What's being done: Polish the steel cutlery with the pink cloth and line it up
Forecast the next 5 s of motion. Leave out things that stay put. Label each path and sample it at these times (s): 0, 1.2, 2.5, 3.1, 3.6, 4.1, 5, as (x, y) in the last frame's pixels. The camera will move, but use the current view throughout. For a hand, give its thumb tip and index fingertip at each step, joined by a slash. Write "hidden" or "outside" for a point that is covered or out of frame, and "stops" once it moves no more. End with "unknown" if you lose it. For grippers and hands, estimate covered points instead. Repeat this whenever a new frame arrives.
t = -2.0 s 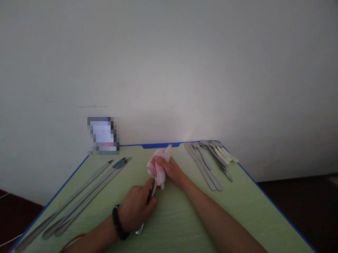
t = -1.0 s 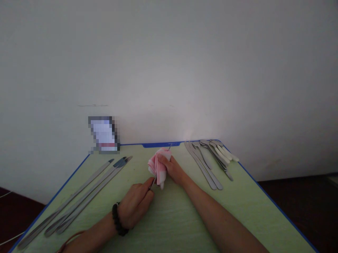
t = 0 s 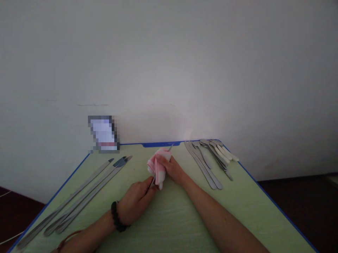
pink and white cloth: (158, 166) (158, 165) (158, 167) (158, 167) (159, 166) (156, 158) (158, 157)
left hand: (157, 185)/(158, 191) (157, 178)/(149, 192) (159, 185)/(157, 195) (159, 185)/(157, 195) (159, 185)/(156, 195) (156, 179)/(154, 190) (157, 181)/(154, 191)
right hand: (157, 155)/(156, 162) (158, 153)/(155, 162) (156, 156)/(155, 163) (155, 156)/(155, 164) (156, 155)/(155, 164) (164, 151)/(157, 155) (162, 151)/(158, 158)

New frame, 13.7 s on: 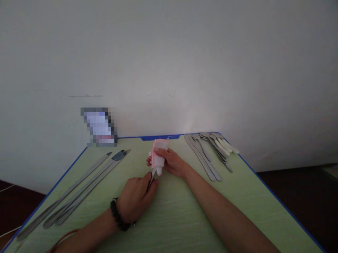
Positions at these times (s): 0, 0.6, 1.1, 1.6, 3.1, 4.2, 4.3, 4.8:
pink and white cloth: (159, 156) (159, 156) (166, 149) hidden (160, 151) (168, 147) stops
steel table knife: (153, 175) (153, 175) (158, 172) (155, 170) (154, 172) (159, 171) stops
right hand: (155, 148)/(151, 155) (155, 148)/(151, 155) (165, 139)/(162, 150) unknown

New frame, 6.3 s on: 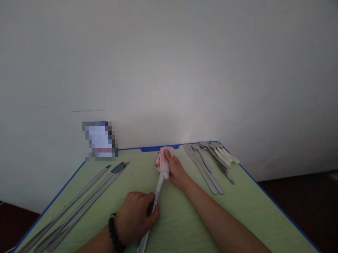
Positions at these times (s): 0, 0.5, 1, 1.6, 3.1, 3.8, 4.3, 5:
steel table knife: (157, 194) (157, 194) (157, 195) (157, 195) (157, 195) (157, 193) (155, 193) (157, 187)
left hand: (157, 203)/(152, 213) (157, 203)/(152, 212) (157, 203)/(152, 212) (157, 203)/(152, 213) (157, 204)/(152, 213) (158, 201)/(151, 214) (157, 198)/(151, 212) (158, 200)/(156, 206)
right hand: (165, 149)/(159, 154) (165, 148)/(159, 155) (165, 149)/(159, 155) (165, 148)/(159, 155) (165, 149)/(159, 155) (174, 145)/(166, 153) (164, 149)/(155, 165) (170, 146)/(161, 156)

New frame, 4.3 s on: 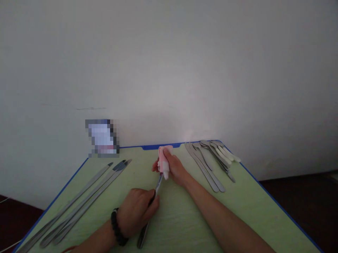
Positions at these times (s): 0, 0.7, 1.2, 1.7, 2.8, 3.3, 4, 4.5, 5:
pink and white cloth: (164, 161) (167, 158) (160, 163) (170, 159) (179, 157) stops
steel table knife: (156, 190) (159, 184) (154, 176) (158, 177) (161, 184) stops
left hand: (159, 195)/(153, 209) (159, 197)/(157, 202) (153, 181)/(156, 171) (155, 185)/(160, 173) (158, 192)/(164, 177) (158, 194)/(164, 177) stops
right hand: (166, 148)/(157, 163) (171, 144)/(162, 154) (162, 149)/(158, 159) (171, 145)/(167, 152) (182, 145)/(180, 150) (180, 145)/(179, 150) stops

